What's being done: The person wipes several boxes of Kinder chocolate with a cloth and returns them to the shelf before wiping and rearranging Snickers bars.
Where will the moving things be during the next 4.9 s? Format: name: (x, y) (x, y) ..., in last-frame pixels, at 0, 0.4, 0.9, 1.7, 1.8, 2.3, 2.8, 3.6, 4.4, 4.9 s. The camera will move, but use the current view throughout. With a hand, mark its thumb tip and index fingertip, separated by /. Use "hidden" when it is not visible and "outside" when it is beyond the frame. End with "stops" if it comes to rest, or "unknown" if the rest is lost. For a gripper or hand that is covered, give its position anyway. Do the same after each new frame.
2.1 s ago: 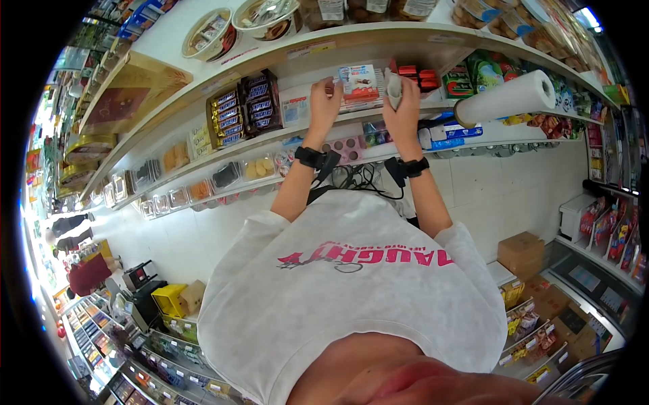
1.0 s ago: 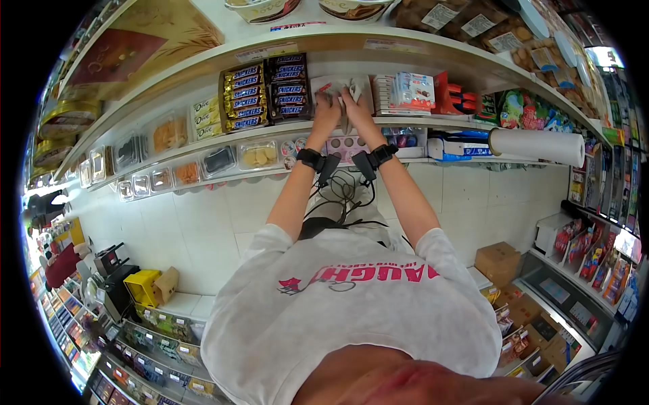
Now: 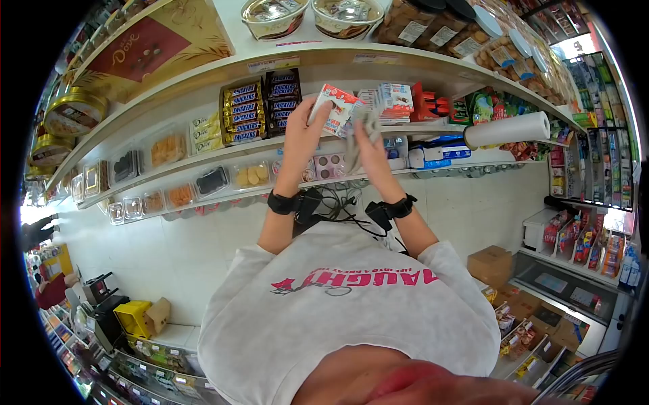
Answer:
grey cleaning cloth: (363, 130) (379, 134) (434, 128) (471, 140) (478, 143) (478, 158) (462, 148) (449, 144) (461, 135) (457, 135)
stack of Kinder chocolate boxes: (337, 109) (356, 115) (416, 128) (481, 151) (491, 151) (494, 153) (480, 156) (469, 145) (475, 158) (470, 159)
left hand: (332, 105)/(334, 102) (357, 126)/(346, 108) (397, 123)/(388, 110) (458, 131)/(443, 112) (466, 134)/(451, 110) (467, 130)/(468, 129) (450, 115)/(445, 118) (437, 117)/(435, 116) (450, 120)/(451, 123) (457, 132)/(447, 127)
right hand: (359, 121)/(355, 115) (380, 116)/(373, 113) (420, 124)/(415, 115) (469, 139)/(463, 129) (479, 138)/(473, 129) (476, 158)/(488, 135) (479, 141)/(467, 129) (441, 150)/(451, 127) (462, 137)/(447, 124) (452, 139)/(441, 126)

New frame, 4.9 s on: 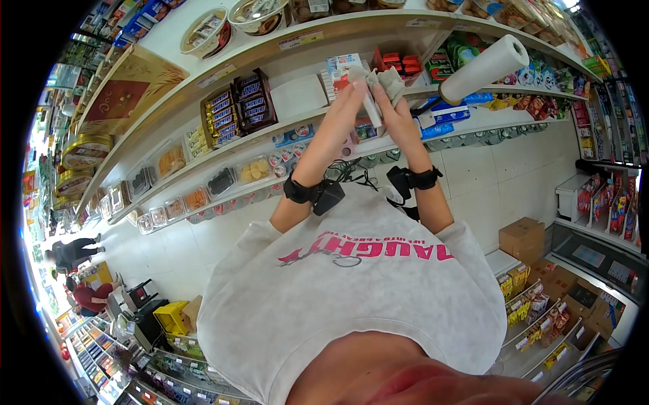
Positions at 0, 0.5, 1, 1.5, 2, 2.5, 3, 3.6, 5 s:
grey cleaning cloth: (388, 85) (350, 105) (335, 104) (306, 136) (405, 115) (491, 104) (469, 87) (438, 68) (438, 68)
stack of Kinder chocolate boxes: (369, 103) (316, 95) (278, 108) (306, 109) (358, 71) (353, 93) (366, 94) (324, 101) (305, 110)
Kinder chocolate box: (344, 70) (344, 70) (344, 70) (344, 70) (344, 70) (344, 70) (344, 70) (345, 70) (322, 104)
left hand: (359, 79)/(369, 79) (307, 81)/(312, 84) (268, 97)/(275, 95) (287, 99)/(306, 94) (364, 76)/(365, 61) (352, 83)/(347, 75) (365, 83)/(362, 77) (315, 90)/(321, 82) (295, 87)/(307, 83)
right hand: (375, 90)/(368, 81) (333, 113)/(334, 102) (330, 94)/(329, 98) (306, 140)/(295, 115) (415, 100)/(397, 97) (505, 103)/(493, 100) (494, 94)/(487, 90) (367, 80)/(366, 56) (316, 119)/(299, 85)

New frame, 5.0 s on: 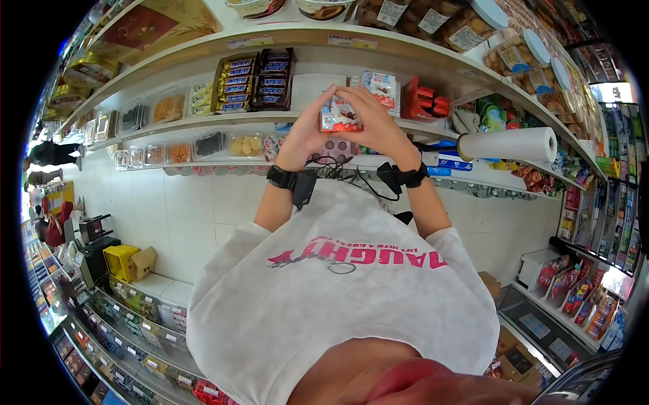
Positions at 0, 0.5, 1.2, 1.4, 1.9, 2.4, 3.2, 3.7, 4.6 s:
stack of Kinder chocolate boxes: (329, 117) (332, 115) (337, 117) (332, 116) (339, 121) (338, 120) (343, 121) (343, 119) (290, 109)
Kinder chocolate box: (380, 89) (374, 89) (377, 89) (352, 109) (346, 116) (340, 114) (344, 117) hidden hidden
Kinder chocolate box: hidden hidden hidden hidden hidden (374, 91) (374, 94) (348, 113) (294, 103)
left hand: (329, 90)/(342, 91) (319, 94)/(336, 90) (325, 94)/(343, 94) (322, 87)/(350, 95) (328, 94)/(341, 95) (328, 97)/(337, 98) (329, 96)/(346, 100) (332, 94)/(345, 96) (276, 96)/(281, 92)
right hand: (338, 134)/(336, 93) (370, 103)/(378, 67) (370, 115)/(375, 73) (355, 132)/(351, 93) (348, 139)/(346, 98) (370, 108)/(379, 72) (370, 119)/(377, 78) (356, 131)/(359, 91) (368, 104)/(368, 76)

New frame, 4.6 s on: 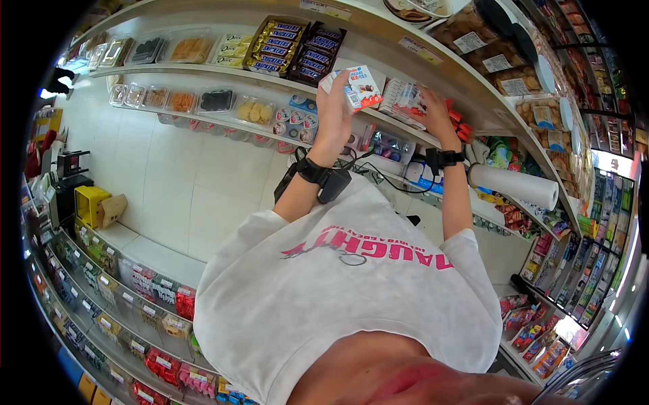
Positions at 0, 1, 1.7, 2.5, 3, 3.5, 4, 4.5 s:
stack of Kinder chocolate boxes: (351, 91) (366, 96) (383, 112) (374, 101) (383, 108) (395, 115) stops
Kinder chocolate box: (357, 87) (373, 95) hidden hidden hidden hidden hidden hidden
Kinder chocolate box: (411, 102) (438, 106) (408, 116) (378, 95) (387, 104) (398, 111) hidden hidden
Kinder chocolate box: hidden hidden hidden (415, 101) (421, 100) (458, 118) (432, 125) (401, 110)
left hand: (344, 74)/(345, 71) (359, 77)/(363, 76) (383, 85)/(397, 93) (358, 78)/(374, 81) (371, 86)/(383, 87) (390, 91)/(400, 96) (402, 98)/(412, 102) (383, 86)/(401, 93)
right hand: (409, 110)/(418, 85) (423, 138)/(447, 80) (403, 142)/(417, 96) (405, 114)/(420, 79) (415, 112)/(428, 80) (447, 146)/(482, 93) (426, 149)/(445, 102) (444, 113)/(457, 86)

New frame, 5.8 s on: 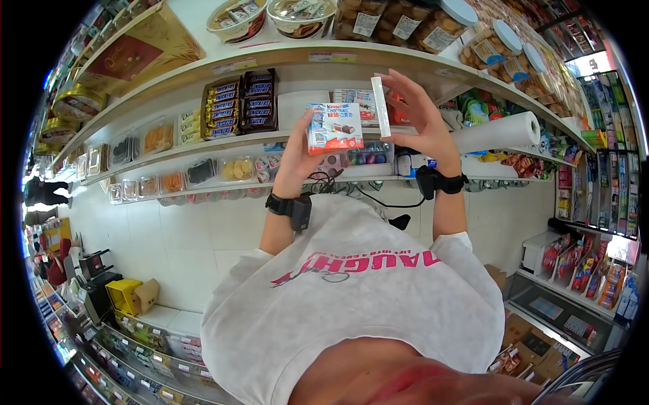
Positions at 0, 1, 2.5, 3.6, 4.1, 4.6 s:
stack of Kinder chocolate boxes: (335, 131) (308, 127) (325, 134) (316, 131) (324, 127) (321, 129)
Kinder chocolate box: (381, 106) (307, 118) hidden hidden hidden hidden
Kinder chocolate box: hidden (358, 105) (335, 125) (317, 122) (324, 120) hidden
Kinder chocolate box: hidden hidden hidden (358, 95) (379, 97) (334, 117)
left hand: (308, 111)/(327, 110) (272, 115)/(305, 105) (301, 117)/(322, 111) (284, 119)/(308, 111) (293, 115)/(317, 109) (297, 116)/(319, 110)
right hand: (385, 139)/(391, 73) (354, 121)/(359, 84) (337, 153)/(326, 99) (359, 117)/(362, 79) (381, 132)/(389, 72) (338, 146)/(329, 86)

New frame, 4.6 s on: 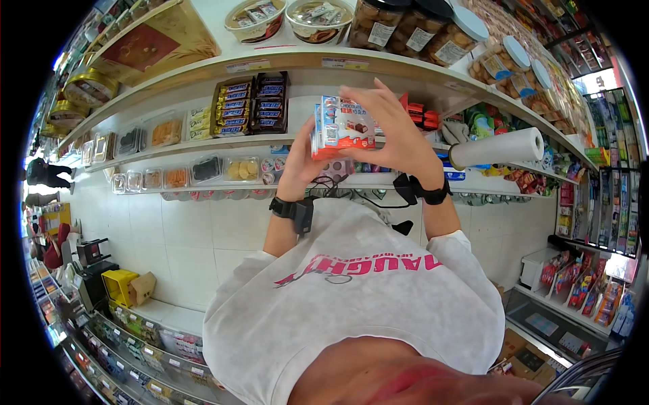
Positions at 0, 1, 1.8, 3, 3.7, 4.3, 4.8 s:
stack of Kinder chocolate boxes: (333, 134) (326, 134) (338, 133) (329, 141) (315, 126) (312, 117) (309, 105)
Kinder chocolate box: (348, 123) (326, 127) (338, 125) hidden hidden hidden hidden
Kinder chocolate box: (369, 113) (365, 111) (385, 121) (349, 138) (319, 134) (320, 136) (311, 123)
left hand: (310, 120)/(331, 115) (295, 124)/(316, 117) (306, 119)/(331, 115) (315, 129)/(324, 131) (309, 127)/(293, 111) (306, 142)/(297, 94) (301, 126)/(304, 80)
right hand: (350, 151)/(345, 92) (357, 125)/(366, 98) (384, 156)/(404, 86) (341, 130)/(338, 130) (311, 131)/(326, 105) (318, 143)/(324, 94) (314, 130)/(317, 81)

